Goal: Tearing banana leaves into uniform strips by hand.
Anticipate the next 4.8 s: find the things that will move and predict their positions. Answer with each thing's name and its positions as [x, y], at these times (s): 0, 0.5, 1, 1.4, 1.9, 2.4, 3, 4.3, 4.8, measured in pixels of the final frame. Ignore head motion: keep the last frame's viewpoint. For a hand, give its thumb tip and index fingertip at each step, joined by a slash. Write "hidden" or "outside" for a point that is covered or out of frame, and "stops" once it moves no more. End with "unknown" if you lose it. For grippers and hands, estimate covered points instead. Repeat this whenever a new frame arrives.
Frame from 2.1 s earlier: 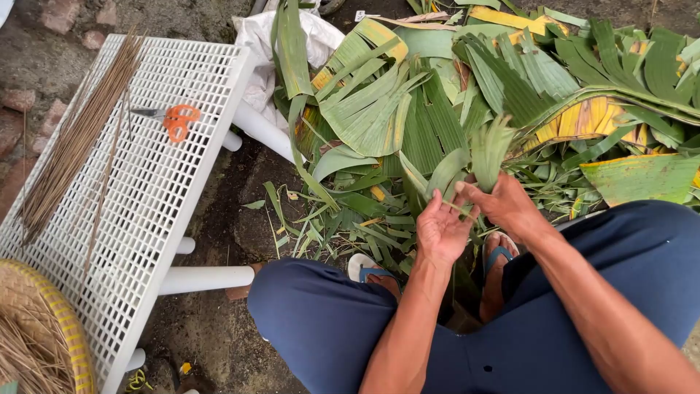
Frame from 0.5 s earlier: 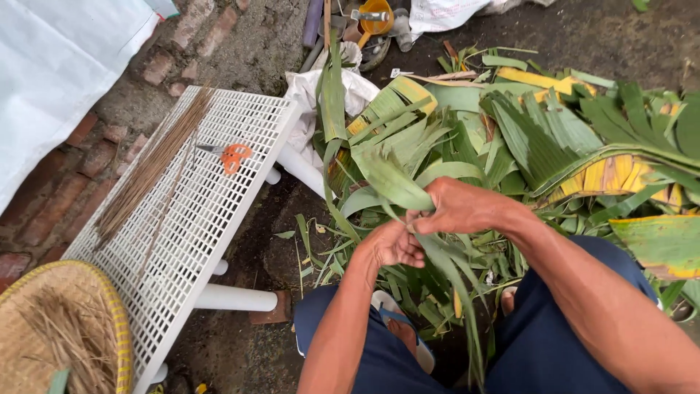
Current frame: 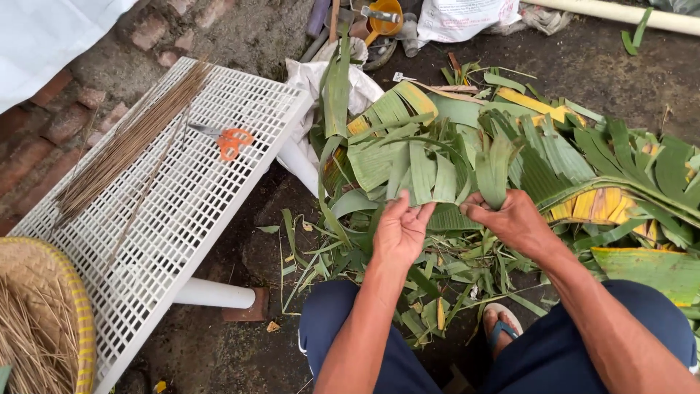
green banana leaf section: [424, 177] [412, 176] [421, 184] [429, 181] [437, 182] stops
bunch of banana leaf strips: [494, 171] [484, 156] [490, 161] [497, 165] [500, 166] [506, 167] [504, 171] [502, 169] [495, 172]
left hand: [403, 195]/[402, 194] [398, 196]/[396, 185] [404, 199]/[401, 181] [414, 198]/[407, 181] [421, 198]/[415, 183] [434, 202]/[421, 186] [430, 204]/[423, 191] [436, 203]/[428, 190] [438, 205]/[430, 191]
right hand: [467, 221]/[468, 220] [453, 182]/[453, 189] [462, 198]/[459, 203] [461, 198]/[460, 195] [458, 201]/[466, 194] [468, 190]/[471, 191] [461, 197]/[469, 189] [458, 192]/[467, 190] [458, 199]/[467, 189]

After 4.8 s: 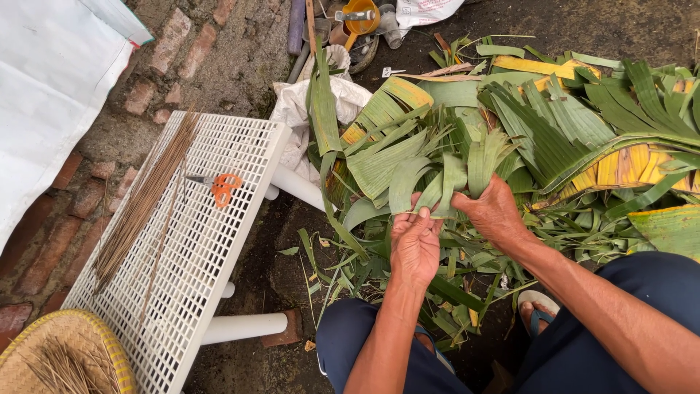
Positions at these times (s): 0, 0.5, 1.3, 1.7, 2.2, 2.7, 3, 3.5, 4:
green banana leaf section: [429, 184] [428, 197] [421, 193] [418, 190] [409, 183] [414, 190] [407, 191] stops
bunch of banana leaf strips: [485, 162] [559, 113] [495, 175] [496, 178] [536, 145] [491, 164] [475, 179] [474, 185] [471, 175]
left hand: [428, 210]/[419, 196] [423, 216]/[416, 201] [416, 211]/[410, 211] [412, 207]/[408, 204] [400, 205]/[392, 200] [417, 205]/[411, 203] [408, 206]/[402, 200] [402, 205]/[397, 199] [407, 206]/[402, 205]
right hand: [451, 197]/[460, 184] [523, 128]/[546, 112] [453, 182]/[462, 185] [458, 178]/[466, 187] [500, 133]/[498, 142] [460, 167]/[467, 173] [447, 175]/[451, 187] [446, 187]/[455, 202] [447, 177]/[440, 182]

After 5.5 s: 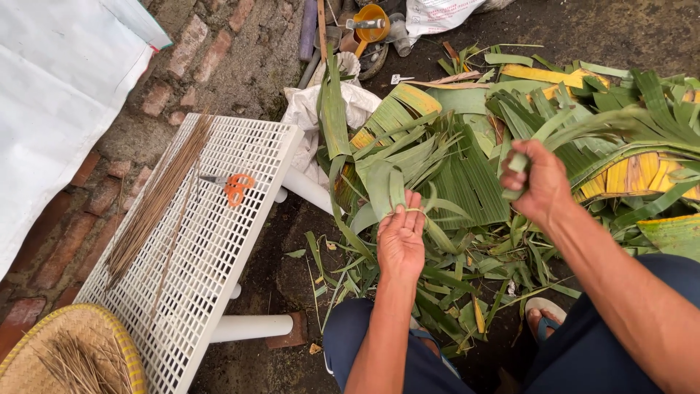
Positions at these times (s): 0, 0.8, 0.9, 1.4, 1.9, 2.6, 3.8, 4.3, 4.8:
green banana leaf section: [394, 192] [439, 195] [438, 195] [401, 181] [452, 251] [441, 257] [459, 261] [467, 264] [469, 257]
bunch of banana leaf strips: [536, 142] [480, 166] [474, 159] [554, 113] [506, 203] hidden hidden hidden hidden
left hand: [403, 205]/[400, 200] [403, 205]/[428, 202] [402, 202]/[422, 210] [389, 198]/[398, 194] [438, 269]/[452, 268] [421, 279]/[434, 271] [439, 279]/[449, 262] [450, 280]/[464, 275] [462, 284]/[455, 269]
right hand: [512, 142]/[516, 147] [448, 196]/[457, 199] [442, 203]/[450, 204] [508, 144]/[525, 140] [481, 220]/[479, 234] [433, 285]/[431, 271] [474, 280]/[483, 294] [476, 289]/[485, 296] [484, 277]/[493, 283]

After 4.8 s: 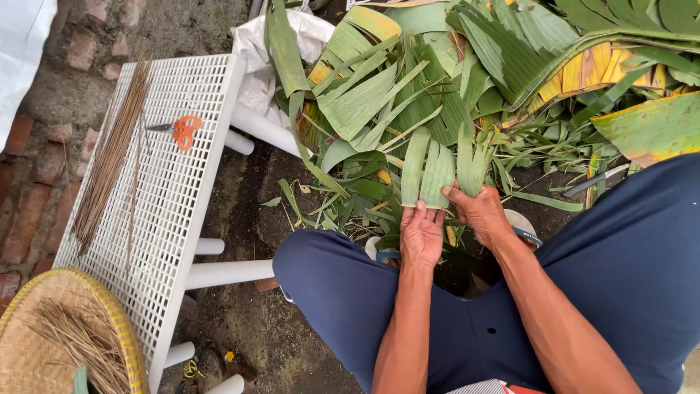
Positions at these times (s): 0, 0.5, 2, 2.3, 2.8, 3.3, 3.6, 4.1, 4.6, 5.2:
green banana leaf section: [428, 173] [421, 171] [422, 160] [419, 161] [419, 162] [422, 157] [422, 155] [422, 157] [422, 164] [432, 149]
bunch of banana leaf strips: [472, 164] [464, 149] [460, 143] [459, 143] [462, 140] [460, 137] [459, 139] [460, 141] [459, 147] [463, 138]
left hand: [422, 199]/[416, 187] [417, 198]/[407, 185] [421, 188]/[416, 181] [418, 188]/[413, 181] [418, 188]/[413, 182] [418, 188]/[413, 182] [419, 190]/[415, 183] [420, 190]/[415, 184] [421, 189]/[417, 183] [411, 189]/[420, 197]
right hand: [444, 191]/[452, 195] [437, 180]/[444, 181] [435, 177]/[441, 171] [432, 178]/[439, 171] [432, 175]/[438, 167] [433, 173]/[439, 167] [432, 173]/[441, 169] [431, 173]/[439, 168] [432, 179]/[440, 176] [441, 168]/[449, 171]

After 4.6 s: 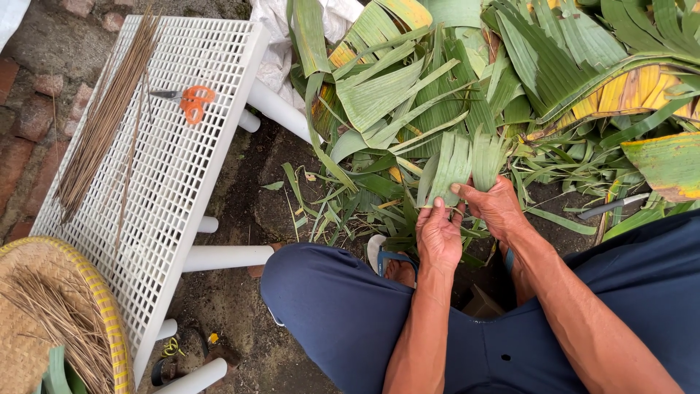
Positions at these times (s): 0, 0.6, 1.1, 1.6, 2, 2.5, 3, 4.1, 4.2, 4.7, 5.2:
green banana leaf section: [445, 172] [459, 158] [451, 178] [457, 179] [448, 176] [440, 176] [441, 178] [441, 179] [443, 178] [430, 181] [443, 185]
bunch of banana leaf strips: [488, 160] [494, 151] [485, 154] [496, 146] [493, 156] [486, 160] [480, 159] [477, 168] [480, 167] [616, 135] [488, 168]
left hand: [440, 199]/[436, 191] [432, 198]/[439, 207] [446, 193]/[443, 190] [424, 192]/[430, 205] [440, 196]/[444, 192] [435, 195]/[436, 194] [446, 196]/[444, 197] [448, 195]/[444, 193] [449, 196]/[445, 193] [433, 198]/[431, 211] [425, 194]/[434, 206]
right hand: [454, 189]/[463, 187] [465, 179]/[473, 183] [460, 183]/[466, 185] [465, 177]/[475, 180] [469, 172]/[476, 182] [459, 187]/[464, 186] [458, 190]/[463, 190] [451, 190]/[457, 193] [450, 186]/[456, 189] [582, 112]/[570, 127] [454, 177]/[463, 179]

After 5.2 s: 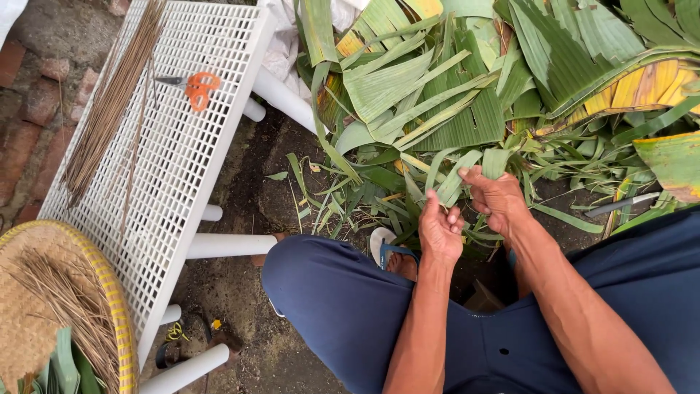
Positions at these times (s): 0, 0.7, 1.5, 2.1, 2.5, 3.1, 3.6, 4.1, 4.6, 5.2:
green banana leaf section: [448, 178] [467, 179] [454, 190] [467, 183] [455, 192] [456, 175] [468, 177] [463, 178] stops
bunch of banana leaf strips: [494, 162] [519, 156] [502, 168] [502, 162] [505, 161] [527, 147] [496, 146] [496, 162] [487, 167] [483, 168]
left hand: [429, 187]/[438, 199] [450, 198]/[465, 209] [431, 195]/[447, 212] [443, 195]/[464, 215] [441, 203]/[455, 220] [448, 198]/[456, 192] [462, 199]/[469, 194] [453, 200]/[451, 198] stops
right hand: [459, 171]/[469, 173] [480, 164]/[491, 168] [485, 166]/[484, 163] [464, 177]/[472, 181] [475, 174]/[479, 185] [493, 169]/[492, 168] [472, 176]/[476, 176] [465, 188]/[475, 184] [459, 194]/[467, 190] [458, 193]/[464, 191]

